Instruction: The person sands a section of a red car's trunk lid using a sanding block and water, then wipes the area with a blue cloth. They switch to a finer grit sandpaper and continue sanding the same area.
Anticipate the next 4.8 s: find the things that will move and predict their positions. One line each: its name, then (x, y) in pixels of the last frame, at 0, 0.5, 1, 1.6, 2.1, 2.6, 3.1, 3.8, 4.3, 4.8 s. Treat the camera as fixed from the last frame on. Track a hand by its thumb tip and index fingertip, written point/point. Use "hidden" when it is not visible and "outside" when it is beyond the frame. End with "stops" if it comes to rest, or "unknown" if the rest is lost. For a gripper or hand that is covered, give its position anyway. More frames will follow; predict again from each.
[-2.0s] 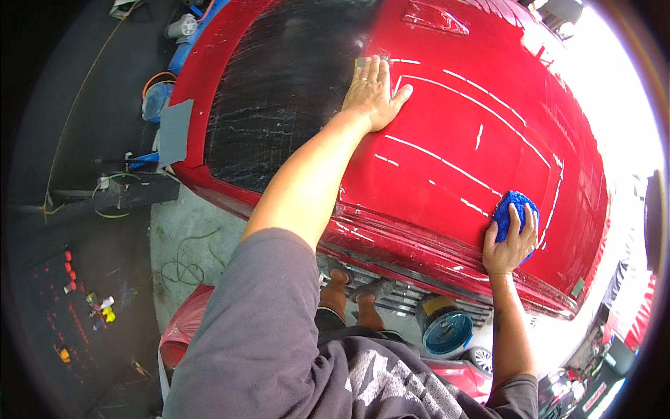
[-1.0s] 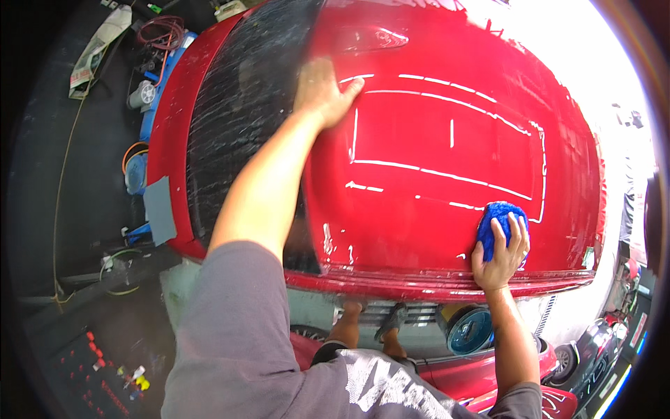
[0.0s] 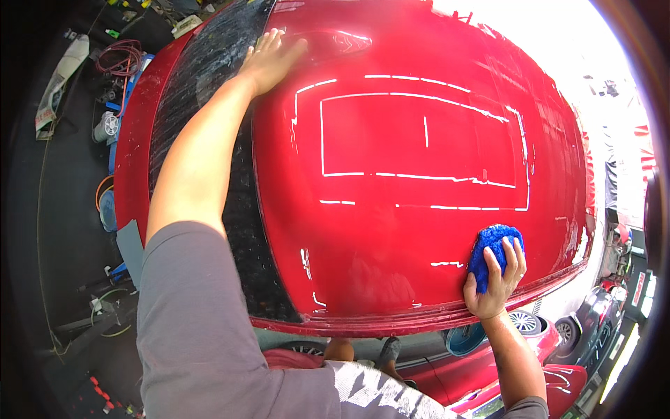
blue microfiber cloth: (495, 251) (497, 253) (492, 261) (490, 277) (493, 284) (496, 280) (490, 292) stops
sanding block with gray-green sandpaper: (264, 85) (263, 85) (263, 85) (277, 171) (348, 302) (417, 260) (432, 269) (472, 225) (327, 92) (363, 78)
left hand: (306, 53)/(277, 32) (301, 79)/(273, 53) (314, 108)/(274, 76) (348, 202)/(287, 162) (392, 281)/(327, 278) (456, 273)/(421, 249) (357, 272)/(329, 237) (352, 282)/(330, 244) (352, 287)/(331, 249) (355, 288)/(334, 250)
right hand: (474, 275)/(487, 249) (473, 272)/(486, 247) (476, 267)/(488, 241) (474, 261)/(486, 236) (470, 253)/(483, 229) (468, 248)/(482, 225) (442, 295)/(445, 272) (459, 223)/(458, 205) (353, 93)/(317, 79) (389, 83)/(347, 71)

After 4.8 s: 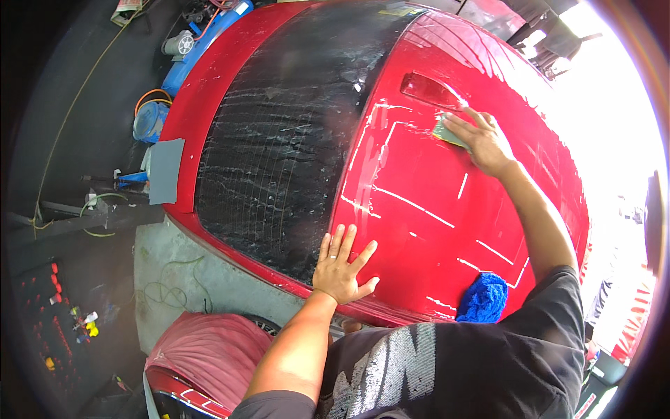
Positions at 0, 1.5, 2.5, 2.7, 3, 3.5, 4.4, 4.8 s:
sanding block with gray-green sandpaper: (450, 130) (463, 140) (422, 116) (465, 123) (414, 115) (391, 114) (450, 120) (472, 124)
right hand: (465, 143)/(442, 120) (457, 148)/(446, 120) (419, 133)/(419, 116) (458, 134)/(462, 121) (411, 126)/(409, 111) (387, 125)/(390, 109) (456, 142)/(463, 125) (473, 138)/(472, 119)

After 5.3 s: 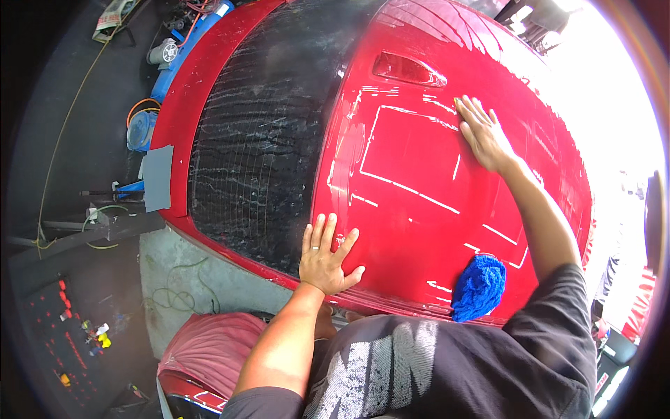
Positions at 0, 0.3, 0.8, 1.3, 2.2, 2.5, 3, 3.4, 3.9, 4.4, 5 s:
sanding block with gray-green sandpaper: (461, 107) (450, 69) (452, 82) (470, 101) (417, 122) (398, 164) (362, 233) (366, 254) (346, 248) (319, 243) (330, 237)
left hand: (360, 266)/(357, 230) (359, 266)/(355, 229) (360, 265)/(357, 229) (360, 265)/(358, 228) (362, 264)/(359, 227) (364, 260)/(360, 224) (333, 246)/(339, 220) (301, 259)/(290, 236) (305, 260)/(282, 237) (306, 262)/(281, 238) (311, 266)/(289, 238)
right hand: (462, 123)/(460, 101) (444, 76)/(449, 63) (445, 91)/(452, 74) (470, 109)/(470, 97) (408, 146)/(411, 117) (428, 283)/(422, 256) (369, 272)/(354, 246) (377, 281)/(357, 263) (364, 276)/(340, 261) (335, 274)/(317, 254) (326, 262)/(321, 233)

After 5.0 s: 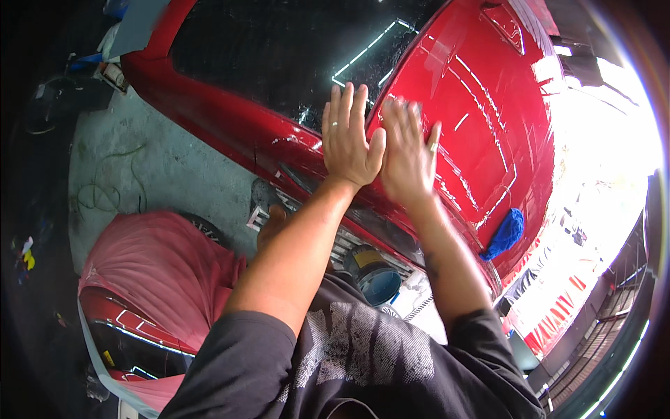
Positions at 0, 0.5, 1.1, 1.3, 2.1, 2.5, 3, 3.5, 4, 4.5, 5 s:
blue microfiber cloth: (506, 234) (506, 234) (506, 234) (506, 234) (497, 141) (500, 222) (498, 226) stops
sanding block with gray-green sandpaper: (401, 108) (447, 49) (432, 203) (427, 221) (407, 115) (393, 125) (442, 66) (448, 94) (485, 37) (492, 29) (493, 39)
left hand: (383, 128)/(360, 87) (387, 129)/(384, 98) (418, 172)/(406, 128) (426, 217)/(421, 207) (401, 138)/(414, 107) (387, 154)/(398, 121) (438, 108)/(445, 59) (437, 145)/(455, 96) (485, 69)/(486, 32) (493, 57)/(488, 22) (486, 68)/(491, 34)
right hand: (383, 134)/(390, 100) (428, 63)/(438, 43) (459, 193)/(440, 190) (452, 232)/(443, 217) (486, 133)/(497, 128) (500, 215)/(507, 222) (497, 220)/(505, 227) (494, 221)/(504, 226) stops

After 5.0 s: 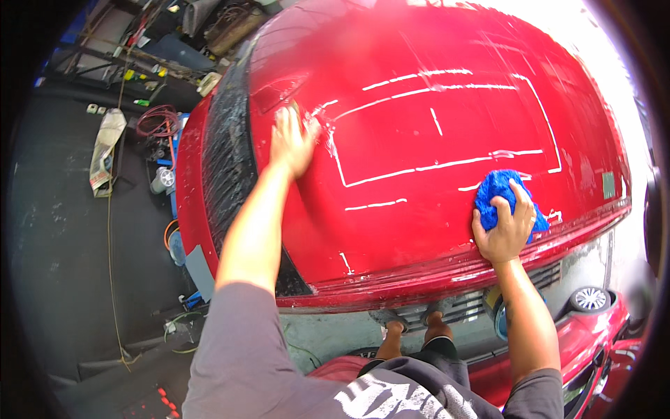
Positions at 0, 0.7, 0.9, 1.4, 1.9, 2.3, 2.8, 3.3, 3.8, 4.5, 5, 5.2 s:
blue microfiber cloth: (505, 198) (505, 199) (505, 199) (503, 199) (504, 199) (504, 200) (503, 200) (504, 197) (413, 208) (591, 210) (588, 200) (589, 203)
sanding block with gray-green sandpaper: (290, 114) (303, 126) (315, 215) (317, 234) (333, 239) (317, 124) (320, 87) (346, 176) (335, 247) (569, 187) (423, 232) (560, 200)
left hand: (318, 131)/(289, 109) (340, 147)/(304, 121) (349, 245)/(315, 210) (355, 259)/(319, 221) (368, 272)/(337, 229) (350, 152)/(319, 122) (354, 96)/(321, 76) (373, 216)/(349, 171) (343, 287)/(345, 249) (559, 233)/(573, 193) (407, 287)/(422, 241) (547, 240)/(560, 202)
right hand: (481, 211)/(495, 202) (479, 211)/(493, 202) (478, 210)/(492, 200) (480, 211)/(493, 200) (480, 210)/(493, 198) (479, 212)/(493, 200) (478, 213)/(493, 202) (471, 207)/(489, 186) (378, 233)/(376, 223) (582, 203)/(596, 207) (580, 202)/(593, 196) (582, 199)/(595, 196)

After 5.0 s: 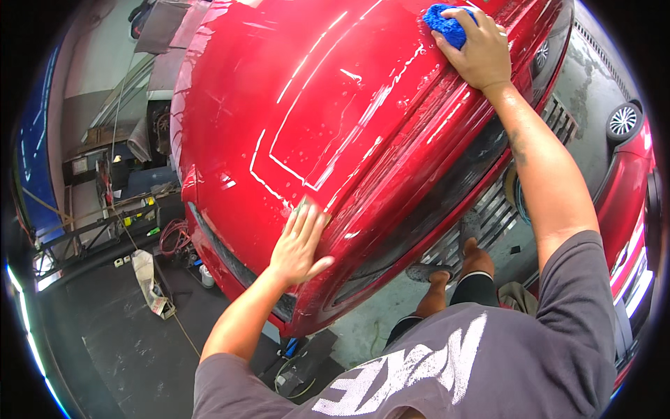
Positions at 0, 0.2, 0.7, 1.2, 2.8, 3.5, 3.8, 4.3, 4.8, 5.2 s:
blue microfiber cloth: (448, 24) (452, 25) (453, 25) (452, 25) (450, 31) (450, 25) (452, 29) (396, 67) (335, 116) (294, 157)
sanding block with gray-green sandpaper: (311, 211) (408, 62) (378, 109) (324, 144) (336, 126) (301, 219) (392, 108) (367, 104) (312, 196) (279, 276)
left hand: (331, 261)/(317, 217) (436, 114)/(416, 63) (398, 168)/(385, 114) (355, 202)/(331, 148) (360, 193)/(344, 133) (331, 261)/(316, 211) (408, 178)/(394, 121) (400, 168)/(382, 109) (351, 247)/(323, 200) (303, 307)/(289, 274)

